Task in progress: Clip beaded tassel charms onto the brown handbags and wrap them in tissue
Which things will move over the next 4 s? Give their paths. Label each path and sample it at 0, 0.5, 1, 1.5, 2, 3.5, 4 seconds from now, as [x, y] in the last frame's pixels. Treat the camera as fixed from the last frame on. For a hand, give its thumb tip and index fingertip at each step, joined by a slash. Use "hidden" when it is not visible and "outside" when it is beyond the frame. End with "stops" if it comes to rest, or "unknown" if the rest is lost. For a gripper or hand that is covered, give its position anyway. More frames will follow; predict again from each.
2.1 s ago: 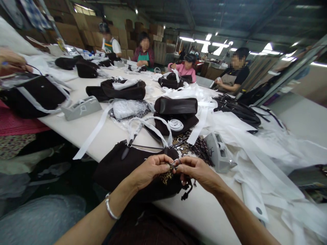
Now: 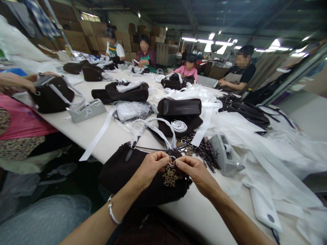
beaded tassel charm with gold pendant: [172, 174] [174, 169] [180, 176] [182, 174] [180, 168] [173, 148] [171, 150]
dark brown handbag with wrapped handles: [135, 174] [135, 174] [135, 174] [135, 174] [135, 174] [142, 165] [138, 164]
left hand: [173, 157]/[170, 161] [175, 163]/[174, 165] [173, 159]/[176, 162] [172, 158]/[175, 159] [173, 154]/[169, 155] [169, 146]/[168, 146] [167, 148]/[167, 146]
right hand: [176, 162]/[174, 166] [175, 164]/[177, 169] [179, 163]/[179, 168] [177, 154]/[174, 161] [174, 153]/[173, 159] [174, 145]/[174, 148] [172, 144]/[172, 146]

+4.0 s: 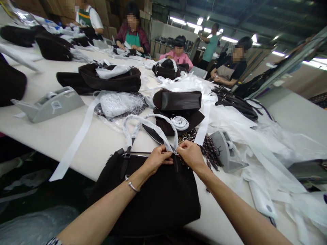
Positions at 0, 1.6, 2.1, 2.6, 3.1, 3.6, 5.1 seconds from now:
beaded tassel charm with gold pendant: [182, 158] [182, 184] [176, 185] [193, 178] [190, 179] stops
dark brown handbag with wrapped handles: [151, 194] outside [235, 223] [235, 223] [235, 223] [235, 223] [175, 191]
left hand: [175, 153]/[174, 151] [186, 178]/[181, 182] [178, 184]/[172, 176] [197, 181]/[190, 168] [242, 189]/[243, 193] [221, 180]/[221, 184] [177, 164]/[173, 162]
right hand: [180, 148]/[180, 150] [167, 221]/[164, 199] [251, 187]/[247, 191] [240, 187]/[233, 184] [248, 186]/[242, 184] [240, 190]/[233, 181] [184, 157]/[184, 162]

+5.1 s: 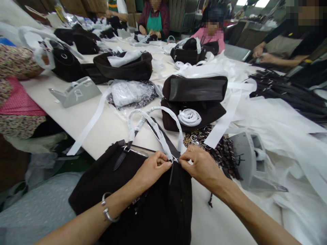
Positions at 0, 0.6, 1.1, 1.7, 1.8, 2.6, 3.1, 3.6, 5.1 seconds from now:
beaded tassel charm with gold pendant: [139, 201] [139, 201] [140, 200] [141, 199] [141, 199] [152, 184] [152, 181] [147, 187] [151, 182]
dark brown handbag with wrapped handles: [143, 201] [147, 190] [145, 189] [144, 194] [144, 194] [146, 194] [145, 194] [138, 207] [137, 214]
left hand: [171, 164]/[169, 161] [166, 159]/[166, 160] [168, 162]/[169, 165] [169, 162]/[168, 166] [169, 163]/[169, 168] [169, 165]/[168, 166] [164, 155]/[164, 160] [164, 172]/[165, 174] [164, 173]/[164, 172]
right hand: [182, 158]/[181, 164] [180, 157]/[178, 162] [179, 157]/[178, 162] [176, 159]/[172, 162] [176, 159]/[172, 162] [179, 158]/[172, 155] [169, 156]/[165, 155] [167, 156]/[167, 159] [171, 171]/[172, 177]

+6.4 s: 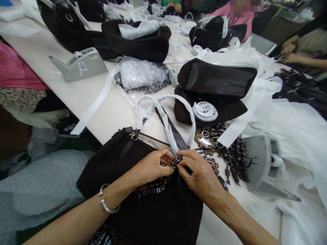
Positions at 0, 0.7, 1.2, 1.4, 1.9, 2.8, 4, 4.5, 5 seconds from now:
dark brown handbag with wrapped handles: [148, 201] [145, 197] [145, 195] [144, 195] [145, 196] [142, 231] [136, 238] [141, 221] [140, 222]
left hand: [173, 171]/[175, 162] [171, 165]/[172, 163] [170, 163]/[172, 163] [170, 163]/[172, 164] [167, 156]/[168, 160] [183, 153]/[178, 157] [175, 147]/[170, 151] [176, 149]/[173, 154] [178, 150]/[174, 156]
right hand: [181, 164]/[179, 170] [182, 165]/[181, 171] [179, 162]/[179, 167] [178, 162]/[178, 167] [183, 158]/[177, 155] [183, 152]/[178, 145] [179, 152]/[177, 152] [181, 151]/[179, 151] [180, 153]/[176, 153]

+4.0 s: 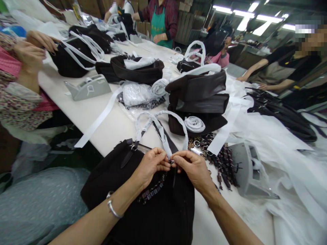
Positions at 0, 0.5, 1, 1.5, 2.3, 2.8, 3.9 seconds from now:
beaded tassel charm with gold pendant: [156, 185] [156, 185] [157, 185] [160, 181] [164, 183] [165, 187] [167, 182]
dark brown handbag with wrapped handles: [146, 203] [148, 195] [148, 194] [149, 201] [145, 220] [155, 215] [155, 215]
left hand: [170, 152]/[167, 157] [172, 155]/[169, 160] [173, 155]/[170, 161] [161, 157]/[164, 156] [171, 168]/[169, 171] [173, 176]/[171, 176] [176, 181]/[170, 185]
right hand: [173, 156]/[172, 157] [175, 156]/[173, 156] [175, 157]/[171, 158] [186, 155]/[186, 148] [174, 192]/[169, 175] [172, 195]/[164, 190] [206, 162]/[201, 163]

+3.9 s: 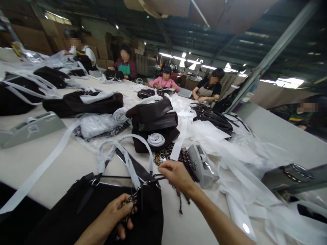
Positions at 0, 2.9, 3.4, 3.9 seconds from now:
right hand: [160, 170]/[158, 172] [222, 193]/[222, 189] [214, 163]/[210, 159] unknown

